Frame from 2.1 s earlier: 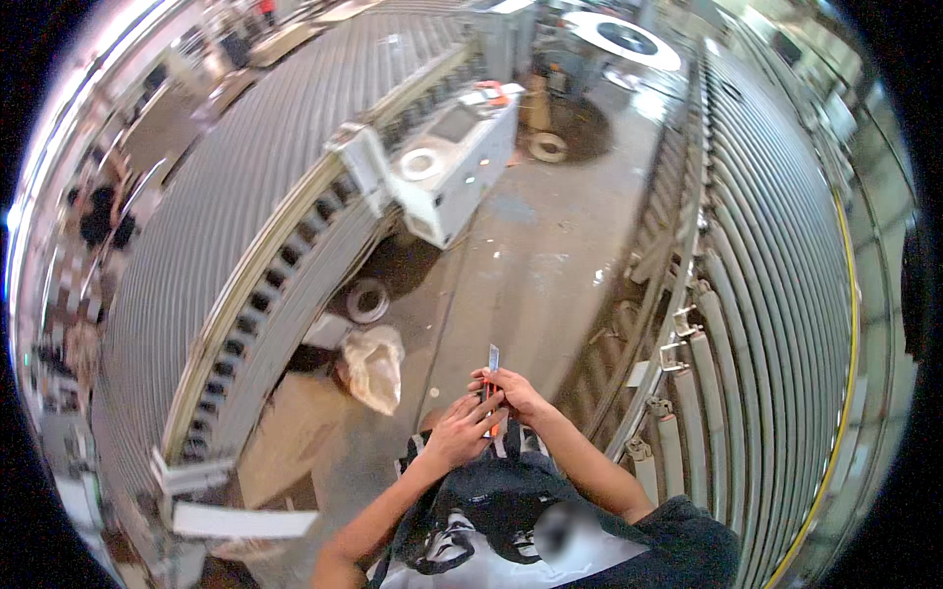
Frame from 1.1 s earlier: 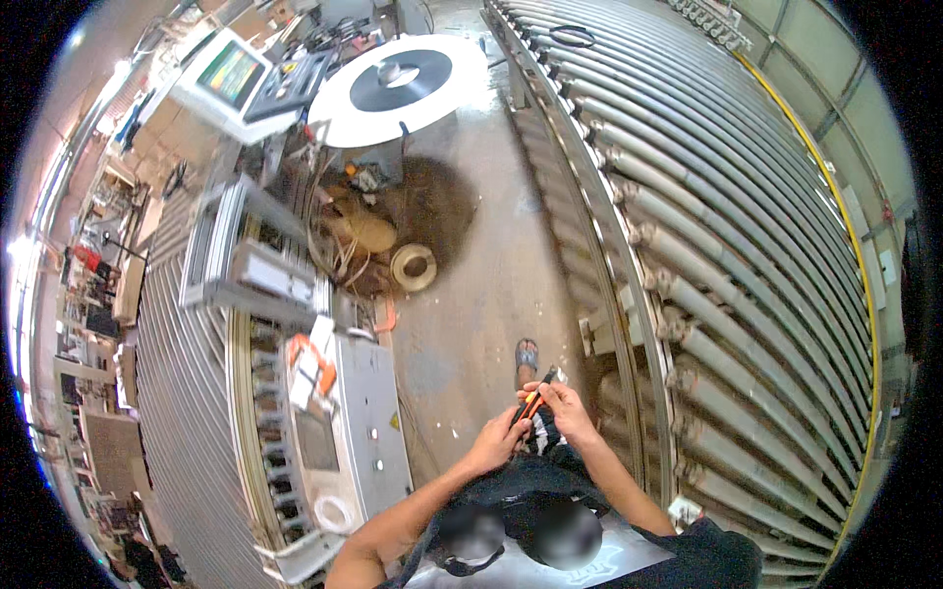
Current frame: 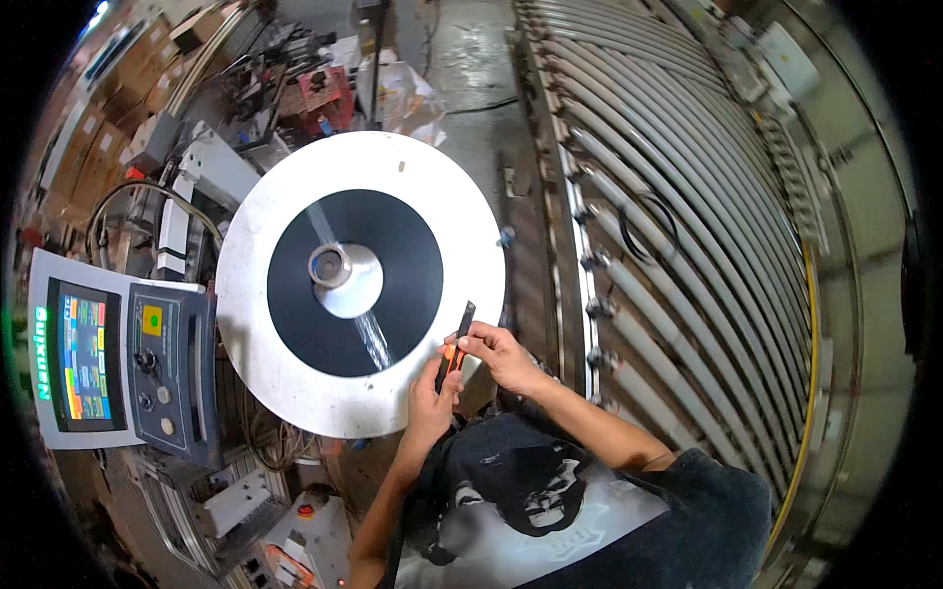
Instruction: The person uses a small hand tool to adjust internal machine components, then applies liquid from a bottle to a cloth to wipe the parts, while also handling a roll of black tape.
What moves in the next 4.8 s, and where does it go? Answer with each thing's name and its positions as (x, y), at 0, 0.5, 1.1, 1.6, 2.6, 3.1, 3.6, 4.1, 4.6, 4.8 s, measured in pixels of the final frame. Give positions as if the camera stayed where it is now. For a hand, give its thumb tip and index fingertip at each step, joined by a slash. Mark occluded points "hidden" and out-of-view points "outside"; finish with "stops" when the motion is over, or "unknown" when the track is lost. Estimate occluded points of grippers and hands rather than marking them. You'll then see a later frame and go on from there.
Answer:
orange and black utility knife: (452, 352) (432, 242) (423, 217) (422, 157) (396, 62) (328, 25) (269, 46) (265, 57) stops
left hand: (458, 370)/(457, 367) (447, 254)/(449, 270) (438, 222)/(440, 236) (438, 157)/(439, 176) (403, 66)/(400, 77) (338, 17)/(324, 30) (270, 42)/(261, 50) (266, 53)/(258, 61) stops
right hand: (460, 338)/(450, 344) (441, 229)/(423, 229) (415, 200)/(423, 203) (415, 141)/(416, 155) (394, 50)/(392, 59) (336, 16)/(330, 23) (294, 43)/(297, 49) (281, 68)/(282, 74) (274, 70)/(274, 78) (275, 73)/(276, 80)

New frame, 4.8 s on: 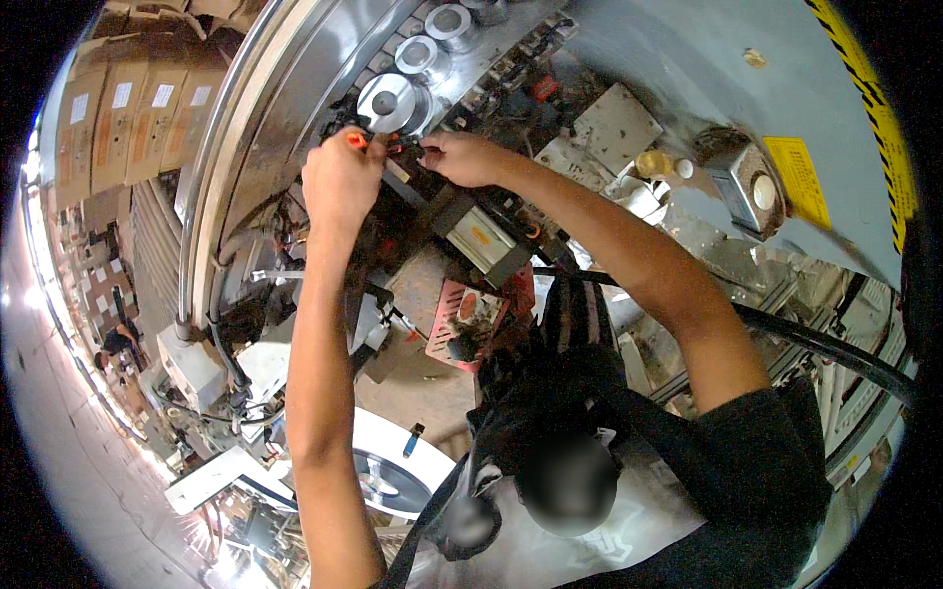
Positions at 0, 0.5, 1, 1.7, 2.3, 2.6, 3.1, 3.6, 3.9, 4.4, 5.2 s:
orange and black utility knife: (379, 144) (394, 135) (386, 143) (386, 142) (385, 144) (387, 130) (400, 137) (399, 144) (400, 147) stops
left hand: (383, 138)/(361, 149) (394, 136)/(372, 136) (391, 138)/(372, 144) (390, 140)/(368, 146) (389, 140)/(372, 146) (390, 129)/(372, 137) (405, 131)/(387, 141) (401, 140)/(386, 149) (399, 142)/(383, 151) stops
right hand: (418, 163)/(423, 149) (417, 155)/(429, 154) (420, 161)/(419, 150) (420, 166)/(421, 152) (414, 148)/(421, 153) (434, 136)/(447, 136) (420, 128)/(418, 148) (418, 133)/(413, 149) (417, 136)/(413, 149) stops

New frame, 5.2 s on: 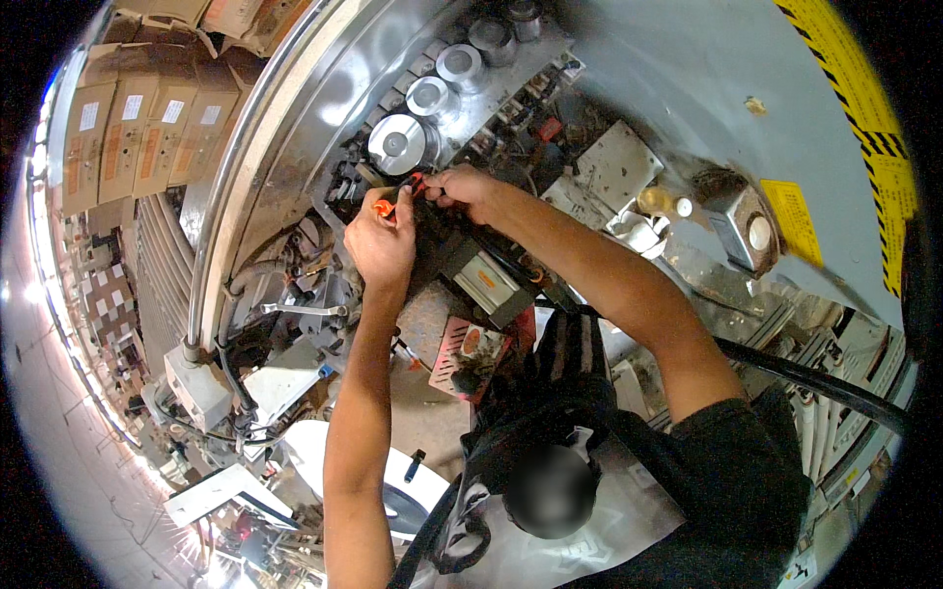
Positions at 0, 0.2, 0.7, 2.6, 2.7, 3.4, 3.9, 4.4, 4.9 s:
orange and black utility knife: (402, 191) (406, 191) (400, 196) (485, 253) (487, 254) (428, 231) (416, 171) (410, 171) (405, 173)
thin pale scrap strip: hidden hidden hidden (565, 186) (621, 177) hidden hidden hidden hidden
left hand: (405, 190)/(395, 199) (407, 188)/(397, 199) (405, 191)/(387, 199) (495, 271)/(489, 271) (496, 272)/(490, 274) (432, 255)/(420, 240) (413, 179)/(391, 171) (401, 176)/(383, 176) (396, 178)/(381, 173)
right hand: (420, 179)/(417, 191) (420, 177)/(419, 189) (418, 181)/(418, 195) (579, 172)/(563, 172) (601, 171)/(580, 175) (682, 342)/(682, 336) (655, 328)/(654, 321) (626, 336)/(622, 338) (624, 327)/(619, 328)

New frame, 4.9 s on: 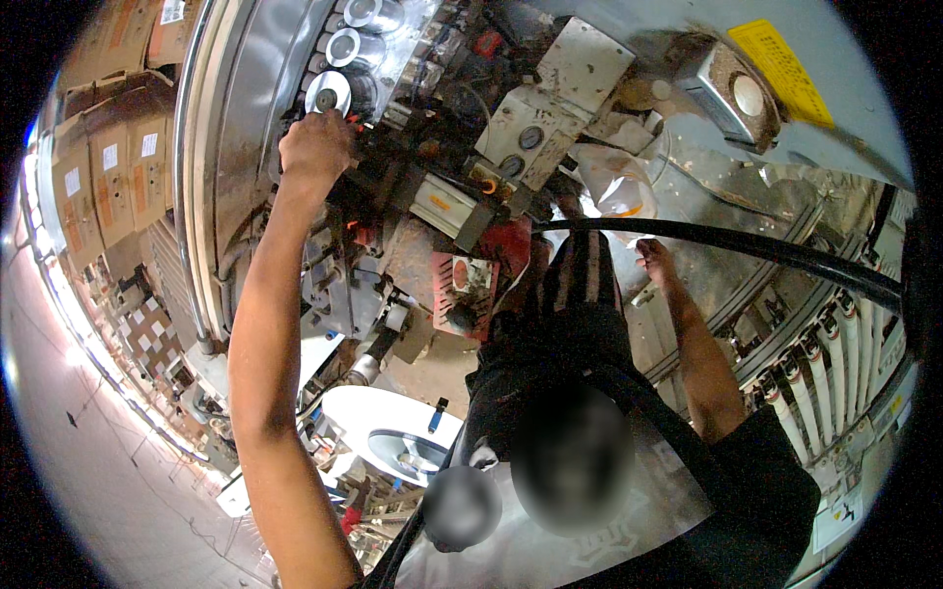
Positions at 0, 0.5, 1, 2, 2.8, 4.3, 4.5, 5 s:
orange and black utility knife: (351, 124) (352, 122) (357, 122) (441, 215) (407, 171) (340, 155) (347, 126) (349, 125)
left hand: (342, 131)/(329, 131) (337, 133)/(328, 135) (339, 131)/(330, 130) (440, 248)/(434, 222) (410, 208)/(405, 205) (348, 179)/(330, 184) (347, 138)/(328, 139) (350, 133)/(323, 139)
right hand: (639, 240)/(636, 242) (638, 240)/(635, 243) (634, 245)/(634, 247) (479, 160)/(482, 164) (446, 125)/(433, 120) (435, 64)/(440, 80) (385, 128)/(398, 121) (376, 139)/(387, 127)

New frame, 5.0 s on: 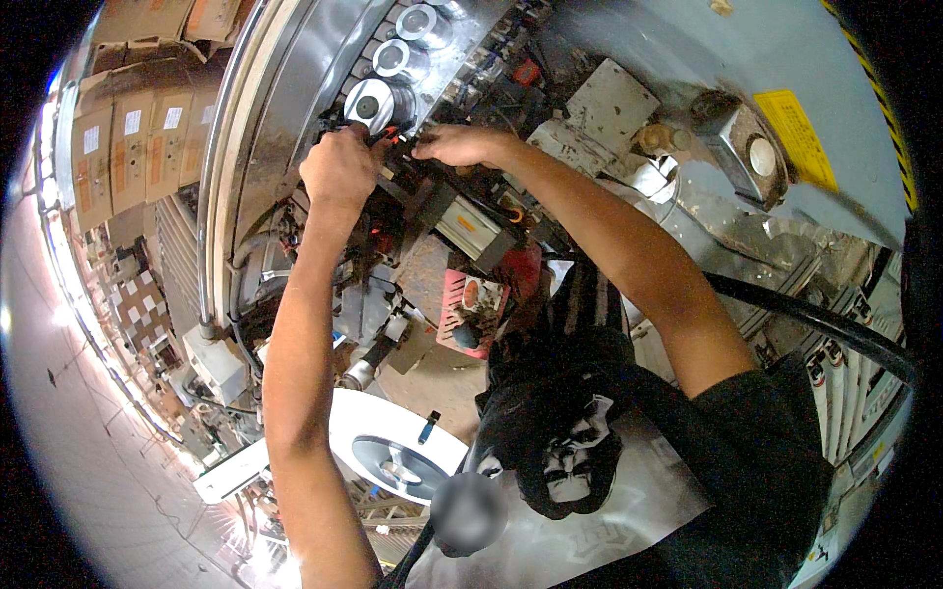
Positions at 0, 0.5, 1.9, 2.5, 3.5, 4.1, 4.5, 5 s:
orange and black utility knife: (385, 137) (382, 141) (382, 140) (392, 158) (376, 144) (378, 140) stops
left hand: (385, 146)/(357, 147) (382, 145)/(355, 149) (386, 141)/(355, 143) (395, 169)/(368, 180) (381, 145)/(353, 140) (379, 140)/(352, 143) (378, 141)/(351, 136) (382, 144)/(351, 146)
right hand: (409, 155)/(417, 144) (407, 159)/(411, 137) (409, 155)/(412, 142) (425, 122)/(422, 124) (475, 169)/(482, 129) (433, 213)/(444, 154) (437, 204)/(443, 155) (436, 203)/(444, 155)

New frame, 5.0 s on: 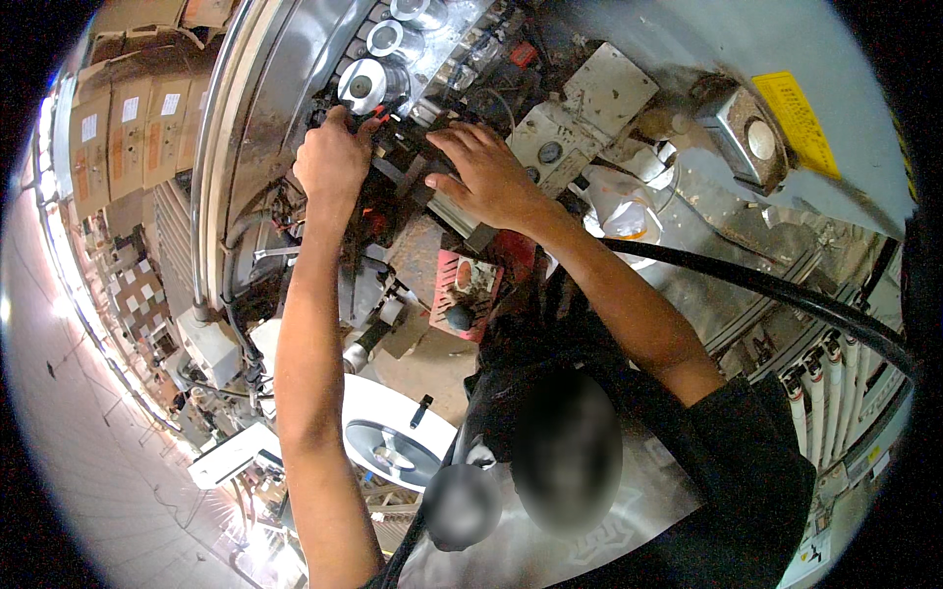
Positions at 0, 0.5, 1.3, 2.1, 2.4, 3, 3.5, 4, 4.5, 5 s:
orange and black utility knife: (373, 115) (376, 115) (377, 114) (378, 114) (378, 113) (406, 166) (402, 191) (373, 123) stops
left hand: (375, 122)/(345, 125) (376, 122)/(348, 119) (379, 121)/(350, 119) (380, 120)/(351, 122) (381, 119)/(352, 121) (397, 186)/(366, 176) (392, 211)/(365, 195) (370, 137)/(346, 132) (371, 124)/(350, 119) (372, 123)/(347, 121)
right hand: (428, 180)/(437, 133) (427, 180)/(435, 134) (428, 179)/(435, 134) (428, 178)/(435, 133) (428, 177)/(435, 134) (441, 168)/(444, 134) (506, 158)/(517, 154) (523, 179)/(547, 127) (442, 219)/(460, 141) (441, 218)/(459, 140)

